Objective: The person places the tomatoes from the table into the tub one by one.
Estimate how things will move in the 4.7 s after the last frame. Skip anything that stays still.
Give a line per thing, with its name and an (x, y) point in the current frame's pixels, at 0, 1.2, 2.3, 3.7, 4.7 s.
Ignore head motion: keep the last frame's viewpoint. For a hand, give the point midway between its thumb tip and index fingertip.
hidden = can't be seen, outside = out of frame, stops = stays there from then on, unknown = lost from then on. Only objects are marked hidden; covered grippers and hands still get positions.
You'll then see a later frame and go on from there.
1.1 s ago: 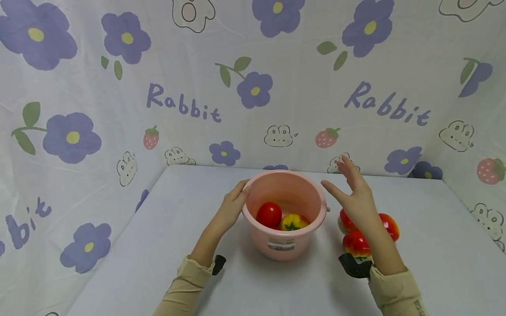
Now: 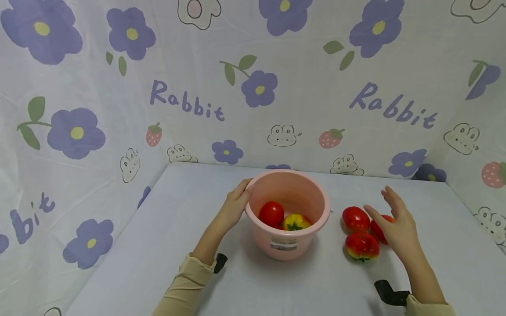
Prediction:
red and yellow tomato: (383, 228) (383, 228) (392, 226) (375, 177) (332, 146)
right hand: (369, 193) (384, 213) (388, 211) (372, 167) (333, 140)

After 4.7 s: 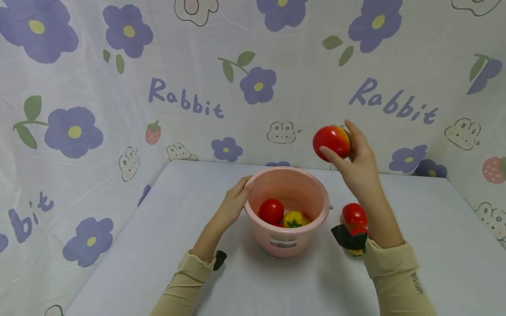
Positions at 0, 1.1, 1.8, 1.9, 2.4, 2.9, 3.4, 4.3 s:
red and yellow tomato: (331, 143) (281, 146) (279, 213) stops
right hand: (332, 137) (283, 140) (281, 142) (282, 141) (296, 144) unknown

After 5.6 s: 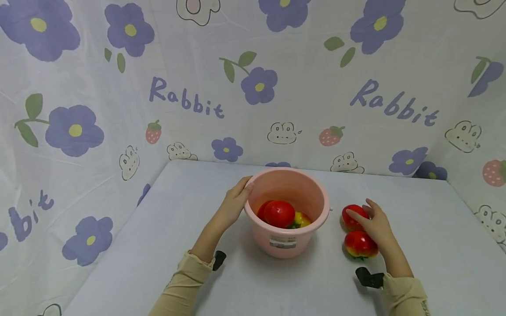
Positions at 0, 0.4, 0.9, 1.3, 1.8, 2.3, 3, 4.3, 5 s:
red and yellow tomato: (354, 218) (353, 217) (355, 218) (362, 214) (365, 201) (364, 183) (347, 163) (292, 151) (272, 190)
right hand: (353, 201) (350, 203) (353, 202) (358, 198) (363, 185) (363, 169) (347, 148) (292, 140) (290, 144)

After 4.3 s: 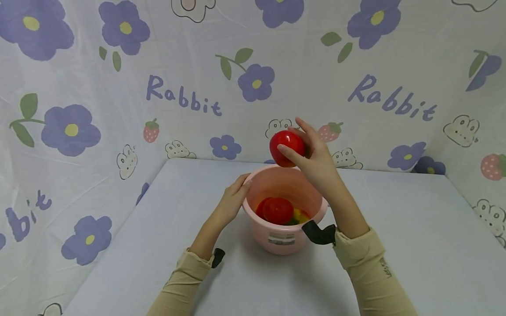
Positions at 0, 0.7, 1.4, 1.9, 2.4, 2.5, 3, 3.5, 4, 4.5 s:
red and yellow tomato: (288, 148) (269, 188) stops
right hand: (289, 137) (287, 141) (303, 143) (313, 148) (326, 158) (328, 161) (340, 178) (348, 197) (356, 205) (351, 217)

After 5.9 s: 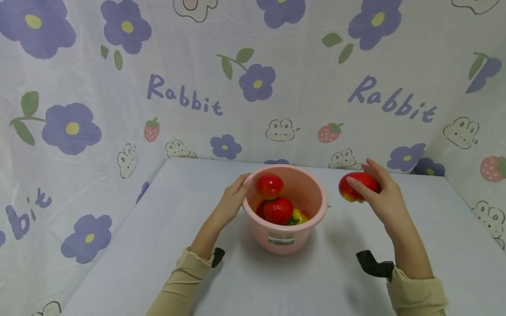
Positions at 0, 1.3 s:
red and yellow tomato: (358, 187) (314, 163)
right hand: (353, 167) (309, 147)

